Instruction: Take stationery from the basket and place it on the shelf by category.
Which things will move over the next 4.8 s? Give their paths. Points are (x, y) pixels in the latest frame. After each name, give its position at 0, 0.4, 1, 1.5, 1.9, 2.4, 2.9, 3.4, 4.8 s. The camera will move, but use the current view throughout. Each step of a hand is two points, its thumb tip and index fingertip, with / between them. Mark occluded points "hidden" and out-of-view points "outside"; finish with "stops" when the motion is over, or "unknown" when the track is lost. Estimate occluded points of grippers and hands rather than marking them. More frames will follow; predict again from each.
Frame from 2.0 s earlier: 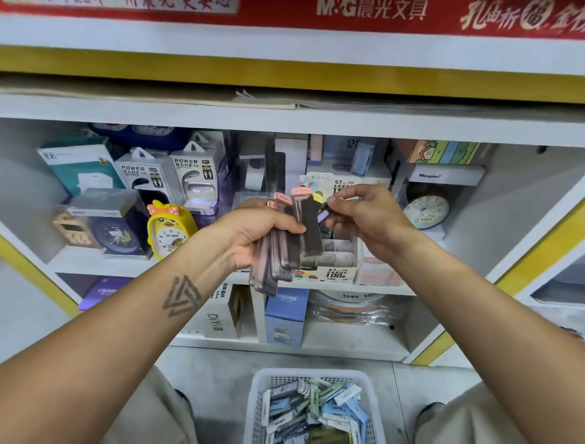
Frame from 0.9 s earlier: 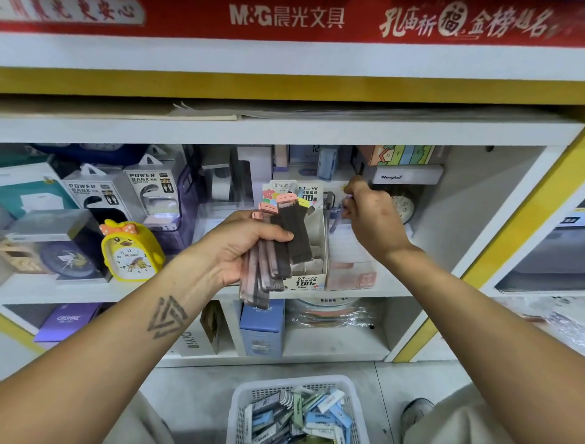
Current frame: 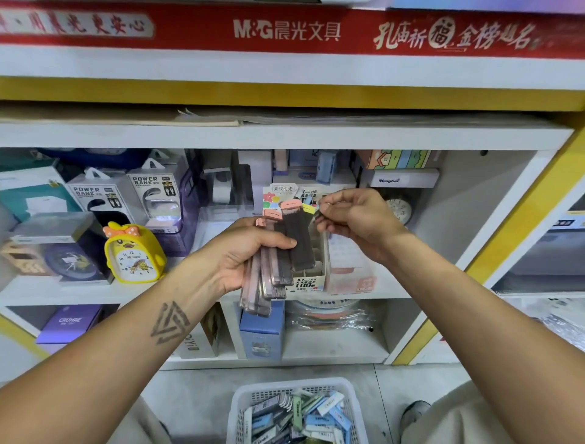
pale lilac mechanical pencil: (315, 218) (336, 212) (346, 215) (336, 219) (329, 220) hidden hidden hidden hidden
blue mechanical pencil: hidden hidden hidden hidden hidden (322, 221) (356, 212) (341, 220) (336, 221)
right hand: (325, 209)/(322, 209) (372, 186)/(374, 180) (363, 192)/(361, 189) (347, 199)/(348, 198) (338, 204)/(338, 206) (324, 203)/(321, 204) (364, 187)/(366, 182) (357, 201)/(355, 201) (368, 193)/(368, 188)

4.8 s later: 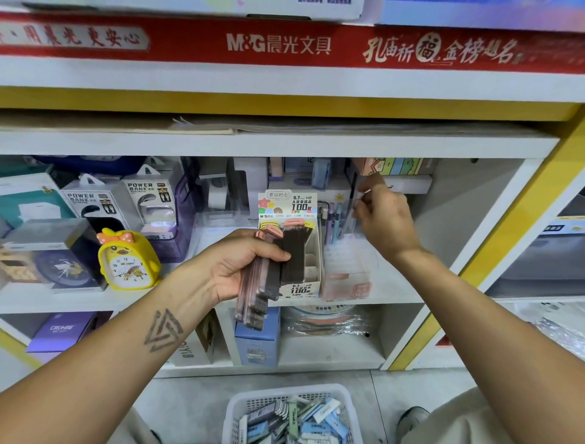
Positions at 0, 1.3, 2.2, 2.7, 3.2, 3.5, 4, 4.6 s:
bunch of pink lead cases and pencils: (267, 272) (268, 268) (267, 272) (267, 272) (271, 271) (264, 273) (217, 262) (218, 276)
pastel mechanical pencil: hidden (311, 241) (336, 228) (330, 230) (332, 230) hidden hidden hidden
pink-capped lead case: hidden hidden hidden hidden hidden (291, 250) (299, 243) (305, 229)
yellow-capped lead case: hidden hidden hidden hidden hidden hidden (230, 242) (234, 253)
left hand: (287, 265)/(295, 250) (287, 259)/(297, 242) (284, 264)/(294, 250) (286, 264)/(296, 249) (291, 264)/(298, 249) (289, 263)/(294, 245) (234, 250)/(239, 242) (239, 263)/(244, 255)
right hand: (363, 199)/(362, 194) (314, 224)/(313, 228) (337, 211)/(338, 211) (344, 217)/(330, 214) (330, 205)/(331, 206) (290, 243)/(292, 220) (297, 236)/(296, 220) (311, 212)/(311, 210)

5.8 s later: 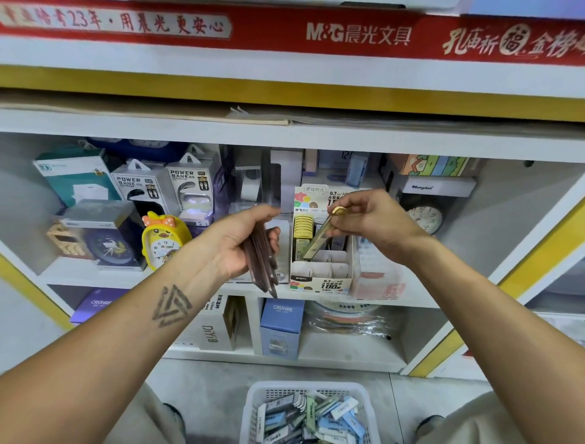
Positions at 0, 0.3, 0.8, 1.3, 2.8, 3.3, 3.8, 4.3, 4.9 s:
bunch of pink lead cases and pencils: (261, 254) (264, 252) (268, 263) (292, 267) (294, 261) (289, 264) (287, 259) hidden hidden
yellow-capped lead case: (323, 234) (310, 242) (303, 257) hidden hidden hidden hidden (301, 257) (301, 257)
pink-capped lead case: hidden hidden hidden hidden (329, 236) (341, 237) hidden hidden hidden
pink-capped lead case: hidden hidden hidden hidden hidden (290, 267) (311, 251) (340, 227) (341, 237)
pink-capped lead case: hidden hidden hidden hidden hidden hidden hidden (270, 267) (302, 256)
left hand: (280, 220)/(275, 223) (274, 224)/(272, 223) (296, 232)/(294, 225) (312, 231)/(304, 221) (307, 219)/(310, 223) (301, 215)/(299, 230) (297, 211)/(304, 203) (288, 204)/(294, 221) (308, 222)/(303, 212)
right hand: (332, 220)/(330, 215) (317, 223)/(311, 219) (311, 224)/(306, 223) (344, 210)/(340, 199) (341, 212)/(339, 207) (345, 220)/(346, 218) (309, 247)/(311, 219) (351, 210)/(350, 208) (347, 218)/(347, 218)

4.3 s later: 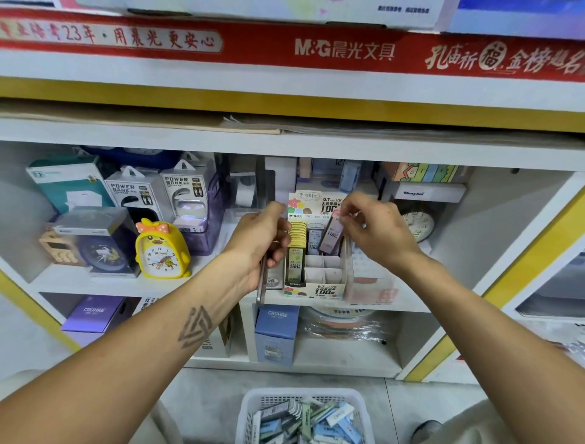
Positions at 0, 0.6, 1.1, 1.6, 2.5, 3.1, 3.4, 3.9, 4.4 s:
pink-capped lead case: (263, 273) (295, 262) (303, 264) (335, 248) (334, 254) stops
left hand: (281, 210)/(287, 227) (301, 228)/(296, 218) (318, 226)/(301, 219) (307, 248)/(308, 221) (284, 376)/(288, 373) outside/(279, 424) outside/(323, 433) outside/(310, 432) outside/(314, 440)
right hand: (343, 216)/(343, 213) (340, 224)/(340, 224) (307, 250)/(309, 229) (337, 231)/(342, 233) (330, 373)/(329, 384) outside outside outside outside

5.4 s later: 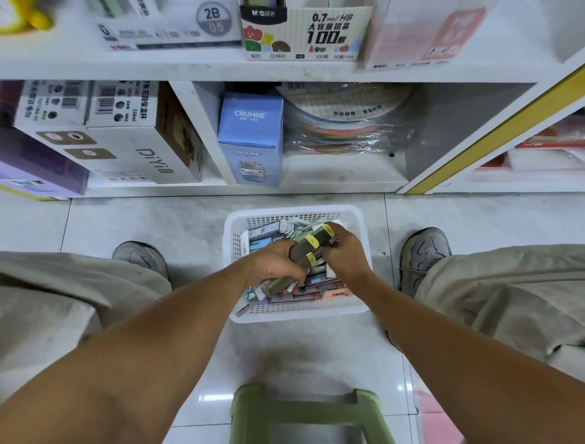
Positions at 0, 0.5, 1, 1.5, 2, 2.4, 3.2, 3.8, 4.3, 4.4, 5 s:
bunch of yellow-capped lead cases and pencils: (294, 263) (301, 237) (288, 165) outside outside outside outside outside outside outside outside
white mechanical pencil: hidden hidden (356, 185) outside outside outside outside outside hidden hidden hidden
left hand: (301, 285)/(304, 267) (316, 257)/(321, 239) (313, 203)/(318, 171) outside outside outside outside outside outside outside outside
right hand: (327, 253)/(317, 239) (335, 235)/(325, 223) (390, 152)/(391, 128) unknown

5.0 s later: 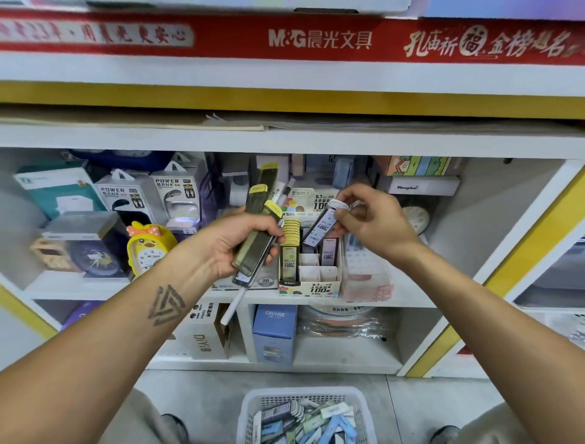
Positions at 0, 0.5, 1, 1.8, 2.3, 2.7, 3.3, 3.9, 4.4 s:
bunch of yellow-capped lead cases and pencils: (257, 231) (260, 234) (274, 238) (303, 242) (304, 243) (302, 243) (301, 243) (300, 245) (310, 258)
white-capped lead case: (324, 224) (308, 226) (309, 240) hidden hidden hidden hidden hidden hidden
gray mechanical pencil: hidden hidden (309, 204) (378, 223) (373, 234) (363, 228) (354, 227) (355, 227) hidden
left hand: (281, 240)/(278, 230) (285, 246)/(283, 234) (296, 252)/(298, 235) (327, 253)/(327, 241) (328, 255)/(328, 240) (325, 254)/(326, 240) (323, 254)/(325, 241) (324, 255)/(325, 241) (332, 273)/(333, 256)
right hand: (338, 210)/(337, 207) (317, 209)/(320, 204) (322, 196)/(320, 196) (394, 201)/(396, 197) (382, 217)/(380, 212) (372, 212)/(372, 205) (361, 215)/(360, 209) (365, 216)/(362, 214) (346, 198)/(345, 192)

